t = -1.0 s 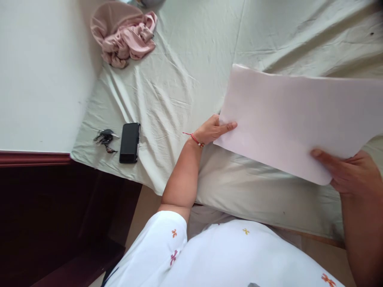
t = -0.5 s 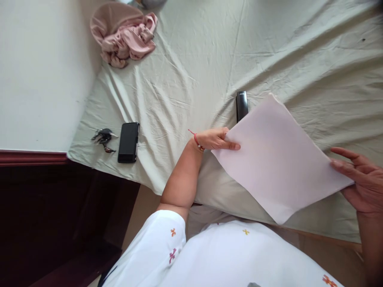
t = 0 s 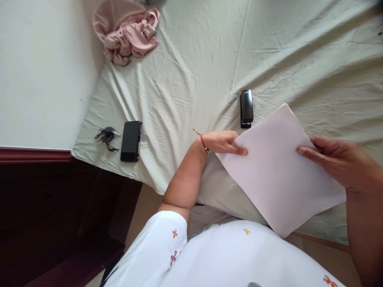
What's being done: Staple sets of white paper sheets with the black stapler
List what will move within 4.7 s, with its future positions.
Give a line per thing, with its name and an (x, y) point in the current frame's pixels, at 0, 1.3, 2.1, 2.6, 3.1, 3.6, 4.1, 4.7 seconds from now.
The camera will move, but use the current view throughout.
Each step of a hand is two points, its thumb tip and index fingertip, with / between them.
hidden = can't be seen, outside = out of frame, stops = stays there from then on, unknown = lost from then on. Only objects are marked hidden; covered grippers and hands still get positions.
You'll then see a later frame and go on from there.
stack of white paper sheets: (281, 169) (288, 167) (287, 169) (287, 170) (286, 172) (282, 170) (291, 193) (270, 154)
left hand: (249, 159)/(245, 160) (237, 125)/(235, 117) (240, 117)/(251, 116) (242, 118)/(252, 114) (249, 120)/(254, 115) (249, 122)/(252, 116) (256, 122)/(257, 112) (245, 139)/(243, 139)
right hand: (297, 151)/(295, 147) (304, 153)/(306, 148) (303, 158)/(308, 151) (303, 159)/(307, 154) (304, 159)/(307, 156) (304, 158)/(305, 155) (316, 183)/(315, 175) (301, 142)/(300, 141)

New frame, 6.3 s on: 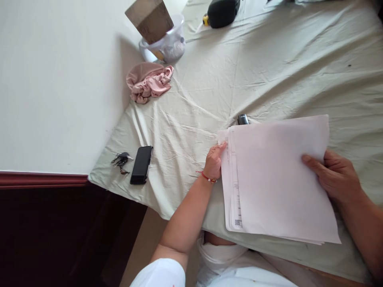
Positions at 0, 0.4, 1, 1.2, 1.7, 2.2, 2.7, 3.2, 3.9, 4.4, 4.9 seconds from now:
stack of white paper sheets: (278, 179) (279, 182) (275, 181) (275, 181) (275, 185) (268, 170) (258, 132) (288, 141) (285, 142) (282, 143) (287, 141)
left hand: (227, 141)/(229, 146) (226, 142)/(229, 146) (228, 140)/(236, 149) (229, 140)/(237, 148) (235, 145)/(243, 152) (229, 142)/(232, 142) (210, 133)/(213, 127) (230, 154)/(224, 144) (229, 164)/(225, 147) (231, 161)/(226, 152) (234, 159)/(229, 152)
right hand: (300, 157)/(299, 152) (300, 158)/(298, 155) (302, 153)/(302, 156) (307, 152)/(306, 156) (303, 153)/(303, 158) (297, 158)/(304, 142) (299, 168)/(299, 157) (327, 155)/(339, 155) (302, 170)/(319, 170) (303, 167)/(312, 160) (300, 165)/(305, 155)

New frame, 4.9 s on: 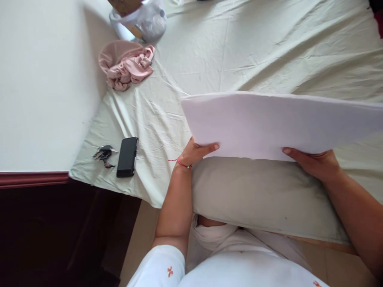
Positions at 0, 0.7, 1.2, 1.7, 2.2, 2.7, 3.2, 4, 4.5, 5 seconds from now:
stack of white paper sheets: (272, 126) (267, 150) (271, 194) (278, 179) (283, 173) (289, 168) (291, 168) (286, 181) (266, 154) (268, 153)
left hand: (221, 146)/(217, 140) (225, 149)/(224, 157) (234, 172)/(223, 178) (220, 145)/(220, 145) (217, 137)/(218, 136) (219, 144)/(237, 124) (216, 143)/(235, 125) (221, 139)/(233, 123) (210, 127)/(224, 137) (231, 138)/(221, 143)
right hand: (283, 149)/(288, 140) (299, 139)/(298, 126) unknown

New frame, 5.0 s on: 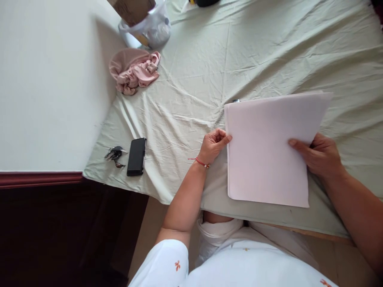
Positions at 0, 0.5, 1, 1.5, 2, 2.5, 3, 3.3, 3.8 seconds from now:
left hand: (235, 135)/(225, 141) (235, 137)/(230, 141) (229, 136)/(228, 137) (230, 137)/(230, 134) (228, 138)/(227, 135) (227, 135)/(227, 135) (226, 132)/(229, 134) (226, 131)/(228, 134) (228, 134)/(229, 136)
right hand: (288, 142)/(289, 137) (287, 140)/(289, 133) (286, 140)/(287, 141) (288, 138)/(290, 133) (291, 136)/(289, 132) (290, 137)/(288, 133) (292, 134)/(298, 137) stops

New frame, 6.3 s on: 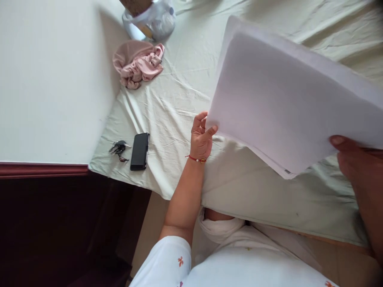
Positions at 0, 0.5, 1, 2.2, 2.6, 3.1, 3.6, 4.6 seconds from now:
stack of white paper sheets: (290, 100) (292, 115) (286, 121) (283, 120) (284, 114) (273, 122) (286, 157) (291, 178)
left hand: (218, 125)/(208, 114) (232, 141)/(227, 138) (227, 141)/(224, 134) (231, 146)/(225, 138) (231, 135)/(230, 131) (234, 139)/(234, 134) (243, 159)/(240, 159) (227, 135)/(230, 132)
right hand: (322, 144)/(348, 126) (305, 149)/(321, 135) (301, 154)/(319, 144) (300, 148)/(305, 138) (299, 147)/(305, 141) (313, 134)/(312, 125) (319, 154)/(325, 144) (307, 155)/(305, 160)

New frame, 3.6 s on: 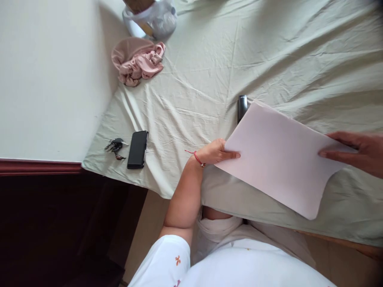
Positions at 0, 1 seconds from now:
stack of white paper sheets: (284, 157) (289, 177)
left hand: (243, 157)/(240, 158) (228, 134)/(230, 132)
right hand: (315, 154)/(320, 145) (304, 155)/(302, 160)

